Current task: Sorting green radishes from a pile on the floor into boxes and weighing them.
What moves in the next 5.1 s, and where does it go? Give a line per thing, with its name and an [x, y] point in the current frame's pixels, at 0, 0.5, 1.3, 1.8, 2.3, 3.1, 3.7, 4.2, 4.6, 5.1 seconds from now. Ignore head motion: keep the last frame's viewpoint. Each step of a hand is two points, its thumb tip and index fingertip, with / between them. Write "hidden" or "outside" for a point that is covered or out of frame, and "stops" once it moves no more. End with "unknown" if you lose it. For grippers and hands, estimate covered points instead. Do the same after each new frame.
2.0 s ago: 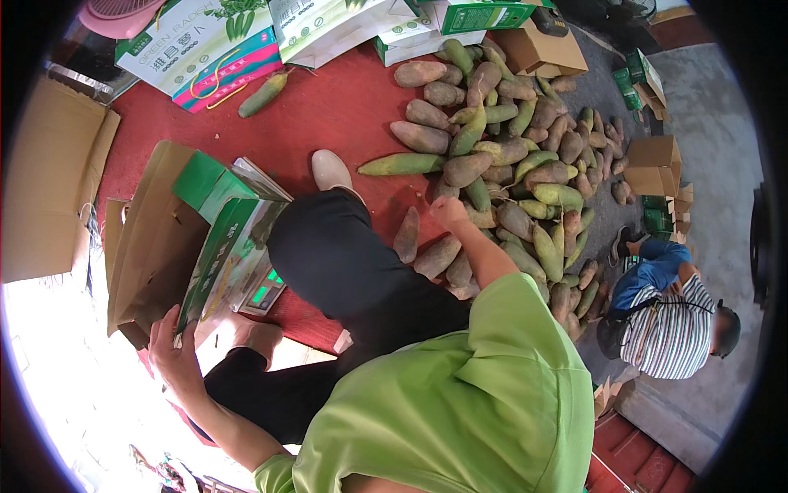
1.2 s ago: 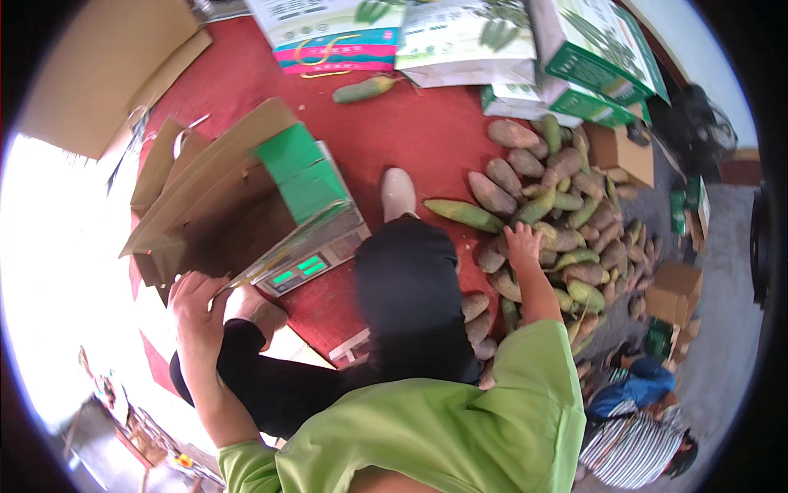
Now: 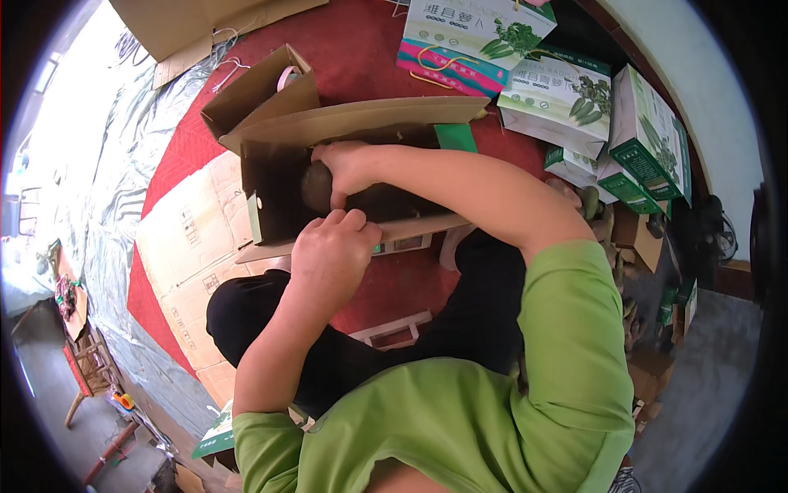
open green and white cardboard box: [357, 173] [361, 177] [397, 170] [396, 169] [384, 169] [375, 177] [378, 170] [400, 170] [385, 175] [384, 186]
plump muddy radish: [319, 187] hidden hidden hidden hidden hidden hidden hidden hidden [338, 201]
short green radish with yellow tip and thin root: hidden hidden [535, 296] [531, 295] [528, 302] [393, 158] hidden hidden hidden [411, 189]
slender curved green radish: [559, 262] [559, 262] [559, 262] [559, 262] [559, 262] [559, 262] [559, 262] [559, 262] [559, 262] [575, 267]
left hand: [360, 247]/[363, 243] [360, 240]/[361, 237] [341, 228]/[344, 222] [340, 227]/[343, 221] [357, 238]/[358, 230] [360, 234]/[358, 230] [357, 235]/[354, 232] [349, 235]/[353, 227] [342, 247]/[348, 234] [359, 255]/[362, 236]
right hand: [337, 210]/[315, 160] [315, 215]/[301, 186] [534, 289]/[545, 288] [525, 308]/[539, 308] [535, 301]/[529, 307] [414, 167]/[413, 149] [519, 150]/[498, 130] [515, 250]/[518, 242] [542, 272]/[541, 277] [548, 268]/[544, 272]

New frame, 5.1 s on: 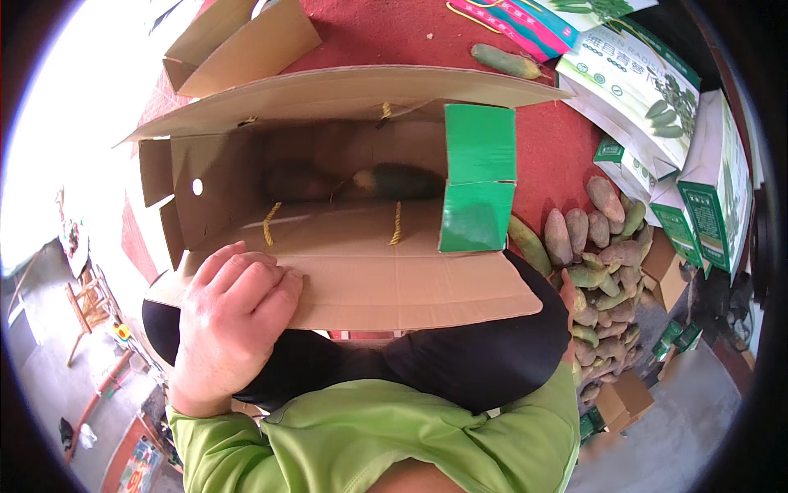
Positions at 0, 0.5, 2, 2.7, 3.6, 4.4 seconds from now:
open green and white cardboard box: [339, 191] [322, 194] [286, 205] [305, 180] [323, 180] [337, 189]
short green radish with yellow tip and thin root: [396, 182] [396, 182] hidden hidden [640, 106] [516, 95]
slender curved green radish: [586, 276] [591, 219] hidden hidden [353, 156] hidden
left hand: [284, 305]/[289, 280] [286, 315]/[292, 291] [313, 328]/[310, 308] [284, 297]/[297, 279] [279, 291]/[291, 277] [278, 300]/[293, 277]
right hand: [557, 267]/[552, 269] [570, 250]/[577, 234] [352, 184]/[353, 182] [330, 188]/[330, 187] [679, 114]/[671, 109] [539, 109]/[536, 109]

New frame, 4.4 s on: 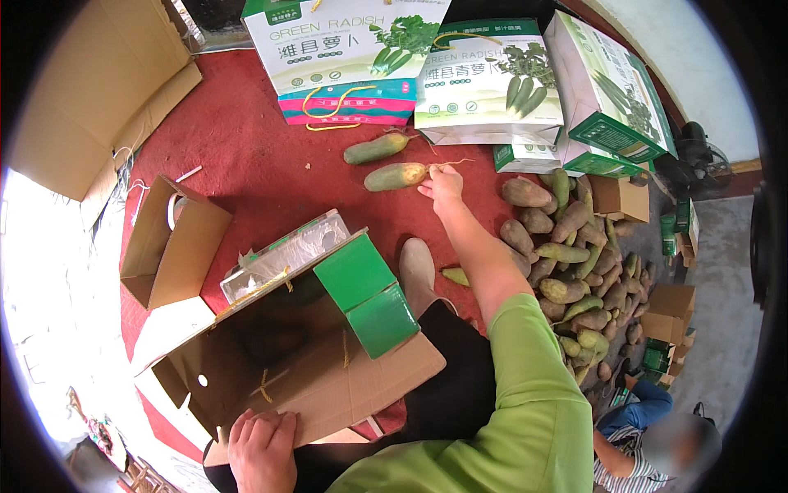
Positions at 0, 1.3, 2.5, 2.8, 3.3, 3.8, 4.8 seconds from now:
open green and white cardboard box: [289, 351] [293, 338] [293, 340] [290, 341] [295, 344] [285, 342] [251, 364]
short green radish with yellow tip and thin root: [395, 177] [331, 160] [323, 155] [324, 151] [315, 166] [306, 166] [306, 166]
long tapered green radish: [459, 276] [459, 276] [459, 276] [459, 276] [472, 279] [484, 282] hidden
left hand: [288, 433]/[290, 416] [285, 427]/[285, 411] [287, 425]/[284, 410] [287, 425]/[285, 410] [285, 428]/[285, 416] [284, 438]/[279, 421] [295, 411]/[295, 405]
right hand: [430, 164]/[427, 165] [365, 162]/[363, 162] [350, 167]/[346, 172] [352, 162]/[347, 168] [372, 181]/[376, 199] [450, 271]/[452, 278] [419, 253]/[422, 243]

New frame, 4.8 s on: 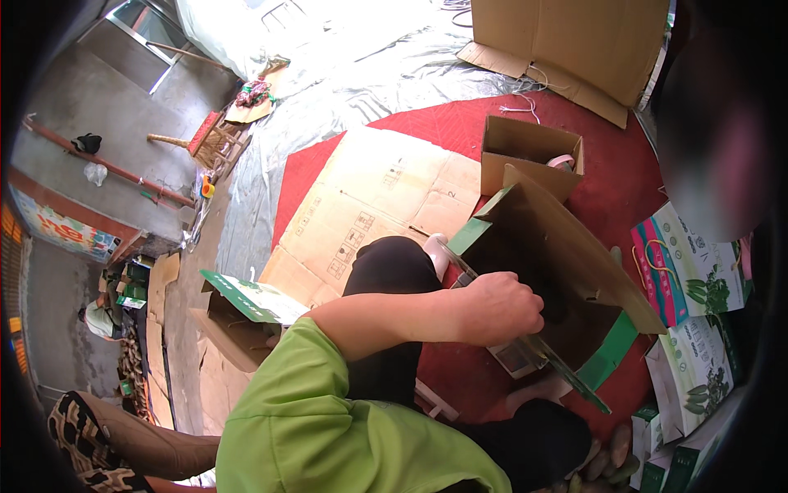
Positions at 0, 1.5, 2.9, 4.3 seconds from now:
open green and white cardboard box: [548, 283] [547, 288] [572, 308] [547, 284]
long tapered green radish: hidden [576, 298] [544, 325] [544, 325]
left hand: [506, 328]/[513, 326] [496, 330]/[505, 331] [500, 327]/[516, 321] [475, 277]/[487, 264]
right hand: [562, 380]/[568, 380] [566, 327]/[589, 287] [514, 474]/[536, 464] [523, 461]/[511, 464]

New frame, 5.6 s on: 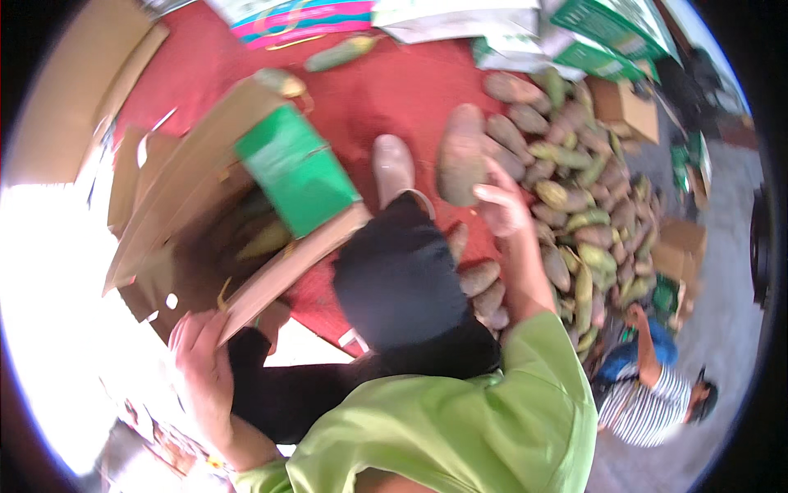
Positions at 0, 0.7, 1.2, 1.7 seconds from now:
open green and white cardboard box: [232, 216] [203, 230] [233, 215] [248, 213]
stubby muddy radish with pinkish tip: [462, 157] [176, 311] hidden hidden
left hand: [220, 341]/[220, 318] [222, 334]/[225, 312] [217, 324]/[222, 308] [209, 317]/[208, 306]
right hand: [477, 191]/[466, 151] [221, 279]/[215, 232] [469, 138]/[453, 104] [484, 269]/[490, 263]

